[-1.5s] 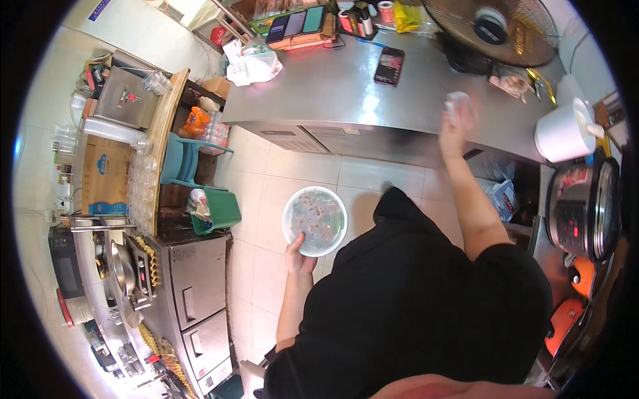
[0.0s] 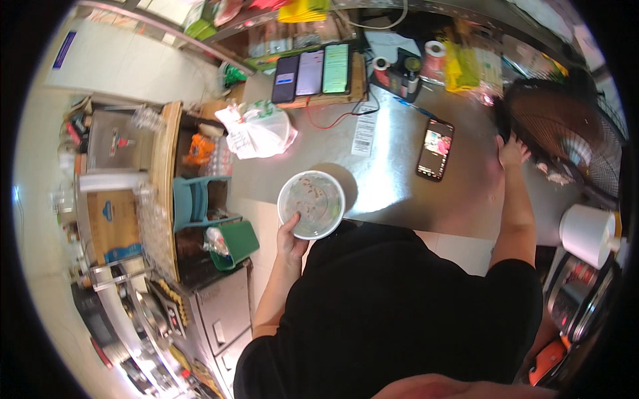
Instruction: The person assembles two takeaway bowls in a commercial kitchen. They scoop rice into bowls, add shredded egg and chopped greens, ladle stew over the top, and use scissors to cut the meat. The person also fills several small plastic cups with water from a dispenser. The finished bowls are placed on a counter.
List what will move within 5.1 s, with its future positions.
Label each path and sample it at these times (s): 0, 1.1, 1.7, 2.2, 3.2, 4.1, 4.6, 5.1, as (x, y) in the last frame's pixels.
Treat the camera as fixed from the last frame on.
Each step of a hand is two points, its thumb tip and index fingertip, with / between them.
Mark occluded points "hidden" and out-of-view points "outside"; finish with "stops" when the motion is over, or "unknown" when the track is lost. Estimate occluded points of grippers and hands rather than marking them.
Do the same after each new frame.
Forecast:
large lidded takeaway bowl: (310, 204) (307, 173) (307, 173) hidden hidden hidden hidden hidden
small clear cup with meatballs: hidden hidden hidden (133, 182) (160, 145) (140, 149) stops
left hand: (298, 213)/(301, 201) (241, 209)/(243, 205) (187, 239)/(192, 237) (155, 168)/(156, 167) (162, 153)/(162, 154) (93, 195)/(92, 195) (83, 192)/(83, 192) (80, 199)/(80, 199)
right hand: (498, 138)/(514, 130) (279, 174)/(277, 171) (179, 209)/(179, 206) (183, 143)/(184, 142) (158, 114)/(159, 114) (147, 144)/(139, 143) stops

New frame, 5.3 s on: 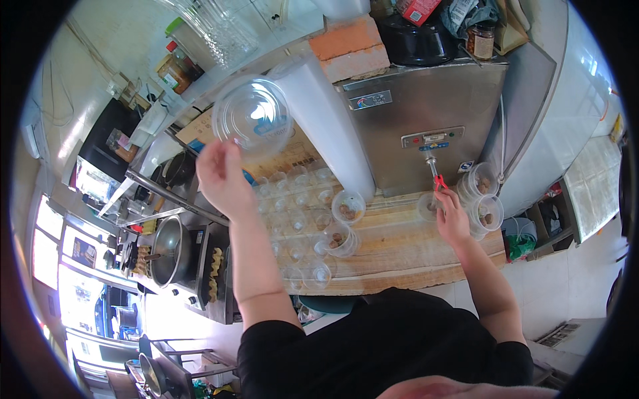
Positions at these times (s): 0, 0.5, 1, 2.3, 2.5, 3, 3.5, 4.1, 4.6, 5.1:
small clear cup with meatballs: (430, 206) (430, 206) (430, 206) (427, 215) (423, 218) (417, 241) (400, 255) stops
small clear cup with meatballs and greens: (487, 213) (487, 213) (487, 213) (487, 213) (487, 213) (487, 213) (487, 213) (448, 225) (428, 209) (426, 207)
clear plastic cup lid: (253, 117) (393, 238) (393, 246) (428, 214) (424, 217) (418, 240) (400, 254) stops
left hand: (229, 144)/(215, 138) (380, 244)/(380, 240) (382, 251)/(380, 246) (418, 204)/(416, 200) (414, 211)/(412, 205) (403, 238)/(400, 226) (397, 239)/(405, 237) (408, 264)/(409, 252) (374, 257)/(373, 241) (287, 98)/(277, 79)
right hand: (441, 209)/(438, 195) (441, 203)/(440, 196) (440, 203)/(440, 197) (440, 220)/(439, 223) (420, 224)/(442, 207) (416, 250)/(436, 232) (461, 236)/(473, 229) (464, 222)/(465, 223) (442, 212)/(452, 209) (432, 204)/(432, 194)

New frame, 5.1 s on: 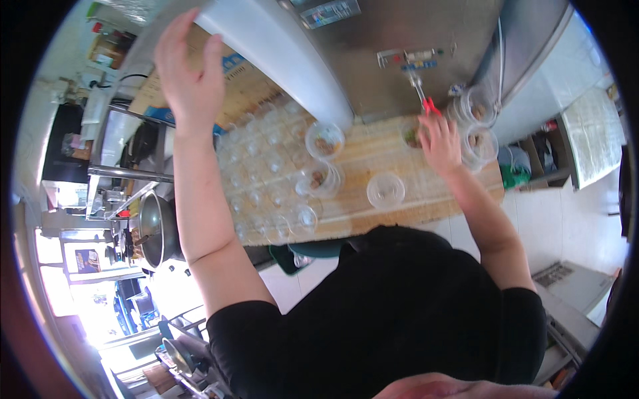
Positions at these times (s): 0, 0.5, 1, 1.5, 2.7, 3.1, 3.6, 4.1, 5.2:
small clear cup with meatballs and greens: (414, 134) (414, 134) (414, 134) (414, 134) (414, 134) (414, 134) (414, 134) (416, 139) (415, 157)
clear plastic cup lid: hidden hidden hidden outside (375, 176) (373, 175) (398, 166) (418, 136) (416, 156)
left hand: (215, 32)/(199, 14) (220, 0)/(216, 3) (217, 11)/(210, 10) outside (360, 185)/(359, 179) (362, 187)/(358, 176) (379, 172)/(372, 162) (401, 133)/(398, 125) (395, 158)/(395, 145)
right hand: (421, 131)/(421, 120) (419, 137)/(421, 124) (419, 138)/(420, 124) (420, 139)/(421, 125) (431, 129)/(429, 117) (431, 122)/(429, 114) (416, 166)/(417, 165) (426, 148)/(428, 150) (420, 171)/(427, 163)

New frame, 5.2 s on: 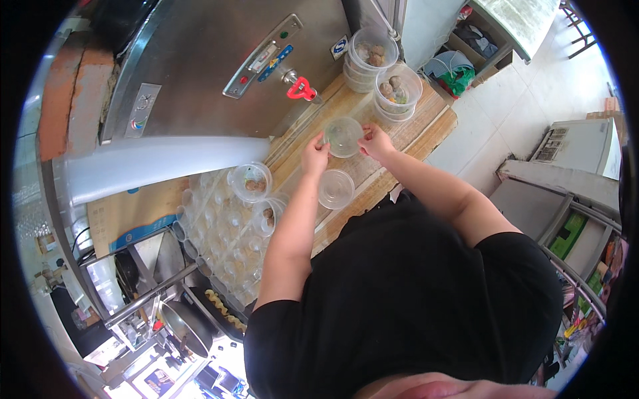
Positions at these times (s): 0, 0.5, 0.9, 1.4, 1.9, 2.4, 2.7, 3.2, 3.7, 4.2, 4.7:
small clear cup with meatballs and greens: (343, 138) (389, 161) (385, 166) stops
small clear cup with meatballs: (252, 182) (252, 182) (254, 178) (248, 183) (334, 121) (327, 116) stops
clear plastic cup lid: (343, 136) (388, 161) (384, 166) stops
clear plastic cup lid: hidden hidden hidden hidden hidden hidden hidden hidden (78, 157) (69, 192) (278, 177)
red dispenser tap handle: (301, 90) (301, 90) (301, 90) (301, 90) (296, 93) (315, 94) stops
left hand: (329, 145)/(323, 132) (269, 168)/(253, 161) (240, 182)/(234, 180) (229, 187)/(229, 182) (328, 128)/(323, 127) (243, 164)/(239, 162) (69, 237)/(62, 232) (79, 182)/(78, 178) (78, 180)/(78, 178) (64, 225)/(64, 217) (262, 199)/(257, 196)
right hand: (359, 143)/(362, 130) (408, 163)/(408, 148) (416, 144)/(417, 132) (423, 131)/(421, 126) (306, 96)/(291, 85) (334, 115)/(322, 109) (333, 116)/(321, 107) (335, 120)/(323, 107) (334, 120)/(323, 107) (332, 119)/(320, 108) (335, 115)/(323, 108)

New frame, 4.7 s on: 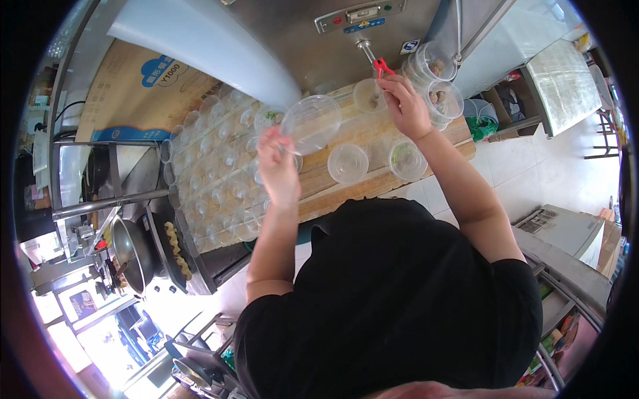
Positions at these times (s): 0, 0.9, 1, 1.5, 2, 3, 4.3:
small clear cup with meatballs and greens: (406, 160) (406, 160) (406, 160) (406, 160) (406, 160) (406, 160) (429, 386)
small clear cup with meatballs: (369, 96) (369, 96) (369, 96) (371, 102) (365, 109) (346, 126) (360, 140)
clear plastic cup lid: (406, 160) (406, 160) (406, 160) (406, 160) (406, 160) (406, 160) (430, 387)
clear plastic cup lid: (310, 124) (350, 136) (358, 128) (371, 102) (365, 109) (345, 126) (360, 140)
left hand: (284, 139)/(281, 134) (334, 141)/(327, 134) (339, 132)/(334, 125) (355, 97)/(352, 91) (353, 105)/(351, 100) (329, 132)/(322, 121) (391, 270)/(398, 262)
right hand: (387, 94)/(381, 83) (379, 115)/(381, 110) (378, 127)/(380, 125) (386, 107)/(388, 109) (362, 131)/(371, 93) (385, 161)/(385, 124) (417, 378)/(443, 381)

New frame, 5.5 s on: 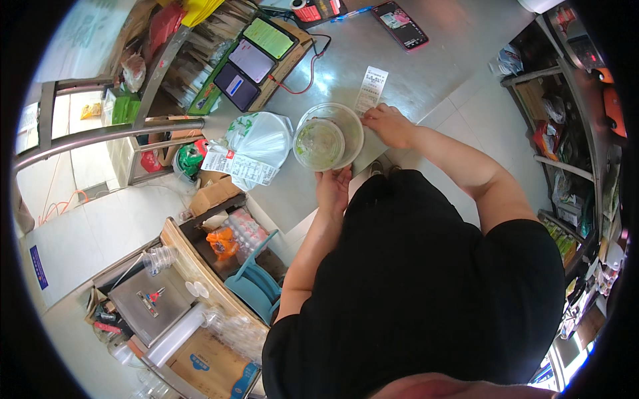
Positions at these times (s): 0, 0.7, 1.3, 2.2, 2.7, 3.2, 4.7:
left hand: (327, 163)/(323, 158) (406, 138)/(403, 133) unknown
right hand: (380, 130)/(361, 121) (488, 160)/(489, 155) (558, 169)/(557, 167) (589, 152)/(589, 152) unknown

